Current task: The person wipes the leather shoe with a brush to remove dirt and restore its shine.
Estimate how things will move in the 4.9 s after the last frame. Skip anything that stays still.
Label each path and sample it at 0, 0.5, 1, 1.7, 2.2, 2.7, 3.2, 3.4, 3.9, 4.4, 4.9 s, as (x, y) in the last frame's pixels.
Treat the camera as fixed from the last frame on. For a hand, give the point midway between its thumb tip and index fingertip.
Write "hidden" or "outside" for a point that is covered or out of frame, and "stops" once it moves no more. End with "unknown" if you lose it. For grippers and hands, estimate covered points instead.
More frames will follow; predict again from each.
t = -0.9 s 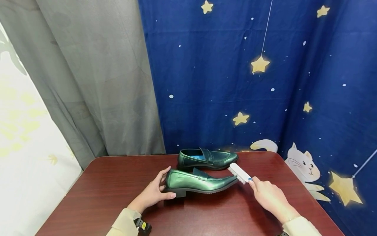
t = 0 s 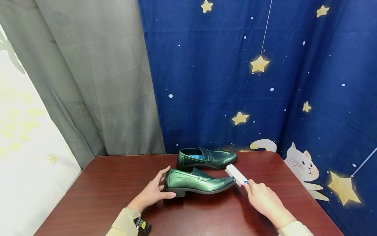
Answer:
white shoe brush with blue mark: (239, 176) (237, 178) (232, 180) (226, 180) (219, 182) (212, 181) (205, 180) (201, 180) (195, 179) (187, 179) (181, 180)
right hand: (244, 189) (242, 191) (239, 193) (232, 195) (224, 197) (217, 196) (210, 194) (206, 193) (199, 192) (191, 193) (184, 194)

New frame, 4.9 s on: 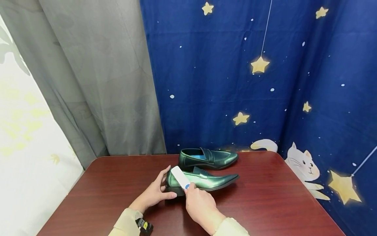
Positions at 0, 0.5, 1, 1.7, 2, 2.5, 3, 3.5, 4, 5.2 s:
white shoe brush with blue mark: (182, 180) (178, 179) (175, 179) (171, 179) (170, 178) (174, 179) (176, 179) (180, 181) (184, 182) (198, 185)
right hand: (186, 193) (181, 191) (177, 191) (173, 192) (172, 192) (177, 193) (180, 194) (184, 195) (189, 196) (203, 198)

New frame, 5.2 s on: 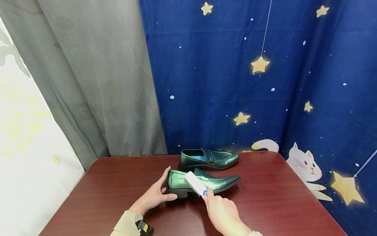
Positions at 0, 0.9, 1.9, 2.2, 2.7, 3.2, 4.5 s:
dark green leather loafer: (204, 182) (201, 185) (204, 187) stops
white shoe brush with blue mark: (199, 186) (210, 187) (226, 187) (227, 187) (231, 189) (240, 186) (240, 181)
right hand: (204, 199) (216, 202) (233, 203) (234, 204) (239, 204) (248, 199) (248, 194)

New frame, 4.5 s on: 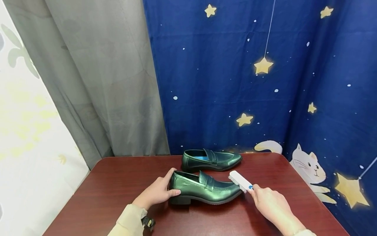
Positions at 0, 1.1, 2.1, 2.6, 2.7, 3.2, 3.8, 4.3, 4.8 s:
white shoe brush with blue mark: (243, 182) (240, 184) (238, 183) (235, 183) (235, 182) (233, 182) (221, 185) (214, 184) (207, 184)
right hand: (251, 195) (246, 199) (244, 198) (240, 198) (240, 198) (238, 198) (228, 201) (219, 199) (210, 198)

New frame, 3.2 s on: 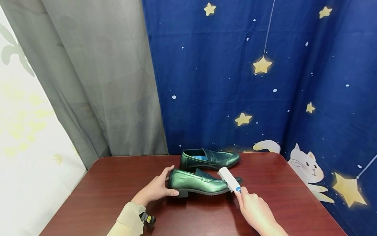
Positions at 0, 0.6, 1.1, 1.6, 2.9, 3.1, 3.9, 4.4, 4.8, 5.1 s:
dark green leather loafer: (204, 184) (204, 185) (203, 185) (202, 185) (204, 183) (204, 183) (205, 185) (205, 185) (203, 192) (205, 194)
white shoe brush with blue mark: (232, 182) (220, 185) (213, 183) (205, 183) (180, 181) (178, 181) (180, 184) (189, 189) (199, 179) (206, 181)
right hand: (237, 197) (226, 200) (217, 199) (209, 198) (182, 193) (181, 193) (185, 198) (196, 201) (204, 194) (210, 195)

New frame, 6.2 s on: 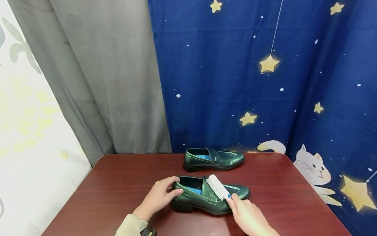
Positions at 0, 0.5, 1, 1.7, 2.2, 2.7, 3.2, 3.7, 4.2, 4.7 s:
dark green leather loafer: (209, 196) (209, 197) (211, 196) (211, 195) (211, 195) (210, 193) (210, 180) stops
white shoe brush with blue mark: (221, 189) (225, 191) (233, 191) (239, 189) (245, 189) (246, 187) (251, 184) (251, 180) (251, 177) (249, 176)
left hand: (179, 188) (179, 189) (179, 186) (179, 179) (179, 175) (178, 181) (177, 174) (179, 176) (180, 181) (180, 184)
right hand: (225, 203) (230, 205) (238, 205) (247, 203) (252, 204) (253, 203) (257, 200) (257, 197) (257, 194) (255, 193)

